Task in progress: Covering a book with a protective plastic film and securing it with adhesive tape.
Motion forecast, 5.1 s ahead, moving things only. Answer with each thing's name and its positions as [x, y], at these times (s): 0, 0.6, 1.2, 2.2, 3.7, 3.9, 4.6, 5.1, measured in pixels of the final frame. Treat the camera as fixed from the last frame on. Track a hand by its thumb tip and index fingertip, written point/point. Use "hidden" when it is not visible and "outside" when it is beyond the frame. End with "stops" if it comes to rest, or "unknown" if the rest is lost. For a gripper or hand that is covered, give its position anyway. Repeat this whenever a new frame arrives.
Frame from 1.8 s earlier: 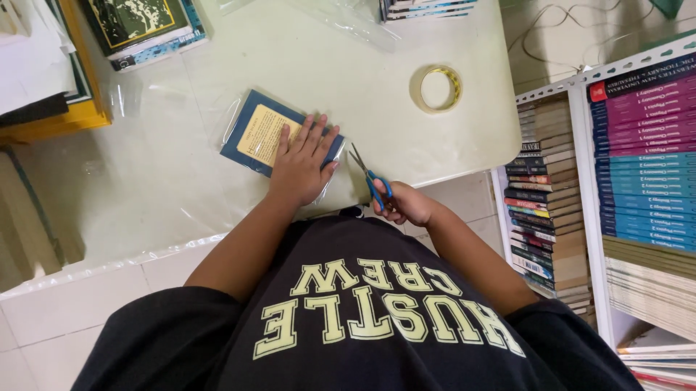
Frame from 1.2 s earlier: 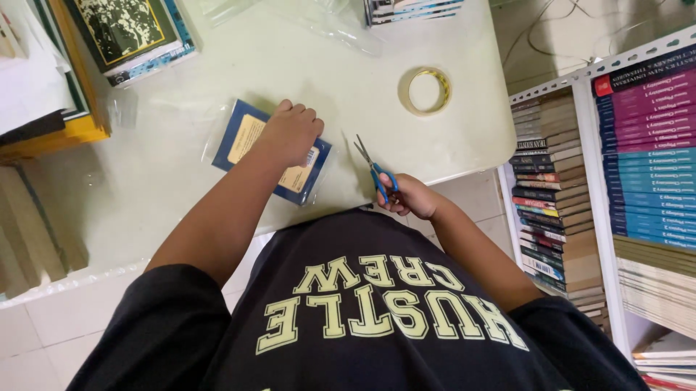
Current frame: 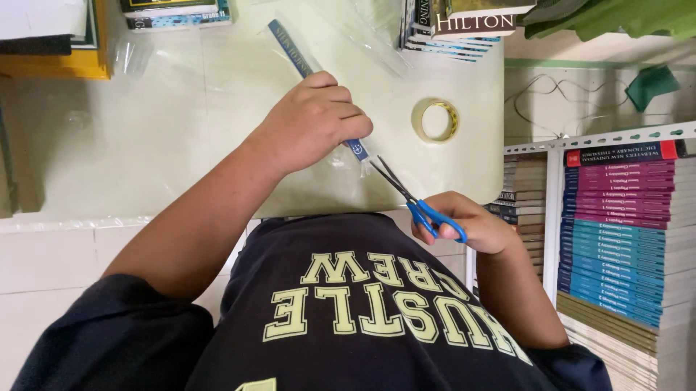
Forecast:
blue paperback book in clear plastic film: [319, 91] [380, 98] [380, 96] [362, 101] [358, 103] [369, 105] [390, 112] [394, 109]
blue-handled scissors: [414, 203] [435, 229] [430, 224] [432, 215] [438, 218] [441, 214] [449, 216] [447, 214]
left hand: [352, 133]/[353, 132] [381, 147]/[382, 151] [385, 148]/[388, 149] [374, 146]/[384, 145] [382, 164]/[379, 163] [386, 169]/[383, 168] [397, 179]/[389, 177] [398, 175]/[387, 177]
right hand: [448, 235]/[436, 241] [493, 262]/[455, 266] [484, 253]/[458, 259] [475, 239]/[470, 254] [490, 227]/[478, 247] [493, 221]/[486, 240] [504, 211]/[498, 229] [502, 207]/[496, 231]

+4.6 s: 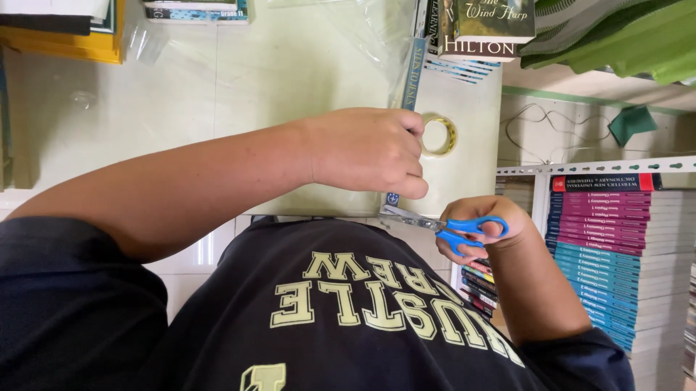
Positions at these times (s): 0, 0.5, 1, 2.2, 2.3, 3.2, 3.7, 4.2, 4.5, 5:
blue paperback book in clear plastic film: [407, 117] [410, 115] [405, 116] [375, 81] [372, 88] [369, 92] [316, 96] [316, 103] [321, 102] [323, 105]
blue-handled scissors: [444, 227] [441, 225] [443, 220] [457, 117] [434, 111] [420, 88] [421, 115] [382, 162] [369, 161] [384, 157]
left hand: [400, 184]/[393, 182] [401, 181]/[391, 181] [397, 178]/[391, 177] [379, 53]/[366, 25] [371, 51]/[360, 34] [322, 85]/[325, 94] [314, 112]/[302, 105] [306, 117]/[292, 133] [317, 167]/[330, 166] [323, 180]/[320, 176]
right hand: [497, 226]/[488, 244] [495, 223]/[485, 247] [485, 229]/[492, 242] [422, 129]/[422, 114] [398, 128]/[417, 109] [396, 119]/[427, 98] [412, 124]/[393, 127] [367, 179]/[361, 182] [353, 176]/[357, 175] [364, 164]/[362, 167]

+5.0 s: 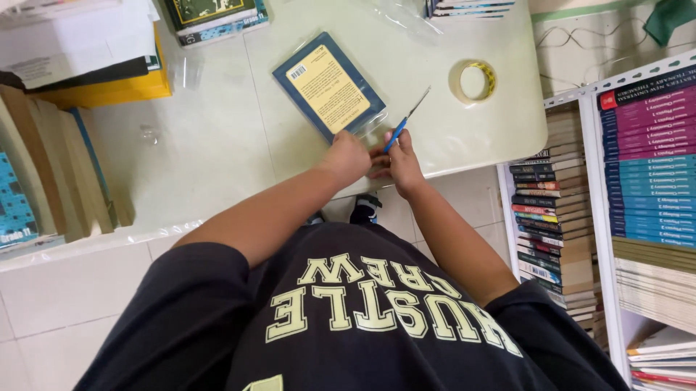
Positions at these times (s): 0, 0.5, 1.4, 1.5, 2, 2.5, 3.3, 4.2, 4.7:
blue paperback book in clear plastic film: [329, 88] [327, 83] [331, 74] [341, 69] [388, 88] [351, 90] [302, 47] [300, 47] [290, 32]
blue-handled scissors: [405, 121] [402, 117] [401, 74] [401, 75] [402, 49] [394, 8] [357, 173] [355, 145] [365, 127]
left hand: [351, 162]/[347, 158] [347, 161]/[342, 160] [341, 98]/[330, 92] [348, 96]/[336, 80] [373, 130]/[375, 113] [332, 98]/[348, 103] [292, 70]/[316, 73] [296, 67]/[318, 60] [292, 54]/[287, 36]
right hand: [385, 134]/[385, 137] [385, 130]/[384, 134] [384, 92]/[387, 93] [384, 94]/[390, 92] [390, 81]/[423, 62] [388, 59]/[423, 19] [354, 208]/[355, 199] [360, 183]/[342, 191] [352, 157]/[355, 165]

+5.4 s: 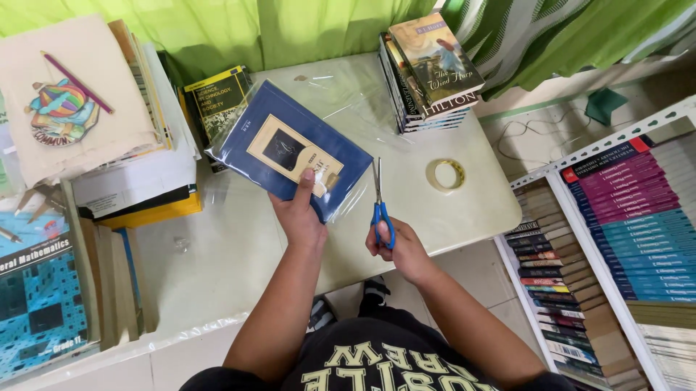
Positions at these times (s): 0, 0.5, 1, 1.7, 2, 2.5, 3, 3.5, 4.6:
blue paperback book in clear plastic film: [294, 152] [294, 150] [293, 152] [332, 158] [331, 159] [345, 161] [338, 156] stops
blue-handled scissors: [380, 204] [380, 203] [381, 206] [383, 249] [382, 255] [383, 255] [383, 253] [386, 248] [388, 248]
left hand: [308, 171]/[285, 161] [309, 170]/[285, 159] [308, 170]/[285, 160] [327, 184]/[346, 189] [337, 187]/[344, 179] [339, 189]/[356, 183] [345, 187]/[354, 177] [339, 184]/[357, 178] [336, 186]/[355, 176]
right hand: [381, 221]/[374, 243] [381, 221]/[377, 243] [378, 226]/[384, 248] [414, 276]/[388, 295] [418, 286]/[389, 300] [423, 289]/[395, 304] [421, 282]/[388, 301] [429, 269]/[405, 299] [431, 267]/[415, 296]

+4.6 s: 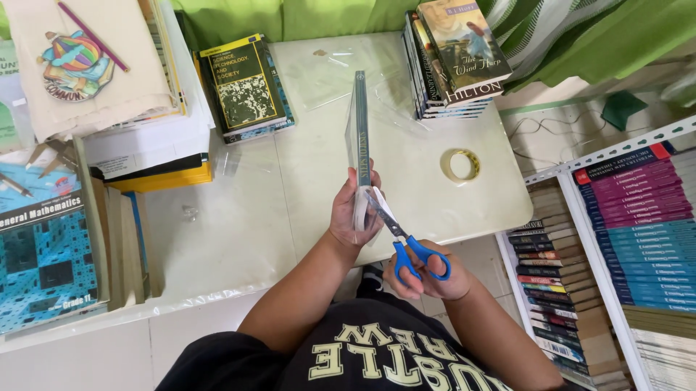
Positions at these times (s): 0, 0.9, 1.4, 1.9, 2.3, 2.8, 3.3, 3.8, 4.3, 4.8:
blue paperback book in clear plastic film: [359, 139] [357, 138] [359, 136] [359, 137] [363, 138] [359, 154] [360, 157] [362, 163] [359, 163] [357, 166]
blue-handled scissors: [400, 236] [405, 238] [407, 238] [411, 236] [428, 243] [419, 206] [422, 208] [427, 206] [416, 202] [423, 201]
left hand: [350, 171]/[369, 162] [348, 169]/[365, 176] [350, 167]/[369, 183] [350, 169]/[371, 179] [351, 162]/[373, 166] [344, 174]/[363, 179] [345, 171]/[362, 175] [347, 175]/[360, 180] [346, 173]/[355, 181] [344, 175]/[353, 182]
right hand: [444, 258]/[422, 287] [446, 258]/[428, 287] [446, 259]/[432, 286] [458, 257]/[434, 289] [437, 283]/[450, 259] [418, 235]/[448, 223] [425, 235]/[455, 228] [427, 231]/[455, 227] [416, 230]/[447, 218] [418, 222]/[448, 218]

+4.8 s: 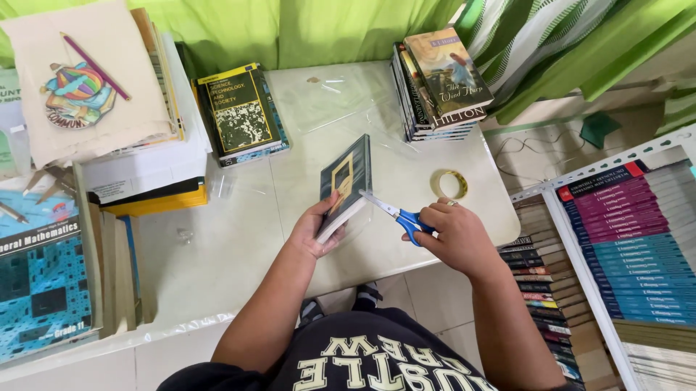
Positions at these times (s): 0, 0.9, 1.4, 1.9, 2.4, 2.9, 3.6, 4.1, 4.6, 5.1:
blue paperback book in clear plastic film: [345, 185] [342, 206] [346, 224] [314, 227] [308, 223] [326, 212] [300, 222] [299, 211] [300, 205] [298, 202]
blue-handled scissors: [399, 215] [386, 230] [373, 231] stops
left hand: [333, 193]/[342, 200] [339, 216]/[334, 205] [332, 230]/[333, 211] [292, 229]/[259, 211] [297, 220]/[289, 214] [331, 206]/[311, 201] [254, 197]/[252, 198] [297, 168]/[300, 160] [333, 225]/[326, 202] [327, 227]/[325, 199]
right hand: [405, 237]/[433, 232] [402, 240]/[403, 239] [386, 220]/[394, 180] [352, 260]/[338, 246] [332, 279]/[313, 238] [333, 218]/[330, 207] [344, 240]/[343, 234] [312, 261]/[308, 273] [366, 249]/[360, 232] [332, 185]/[328, 171]

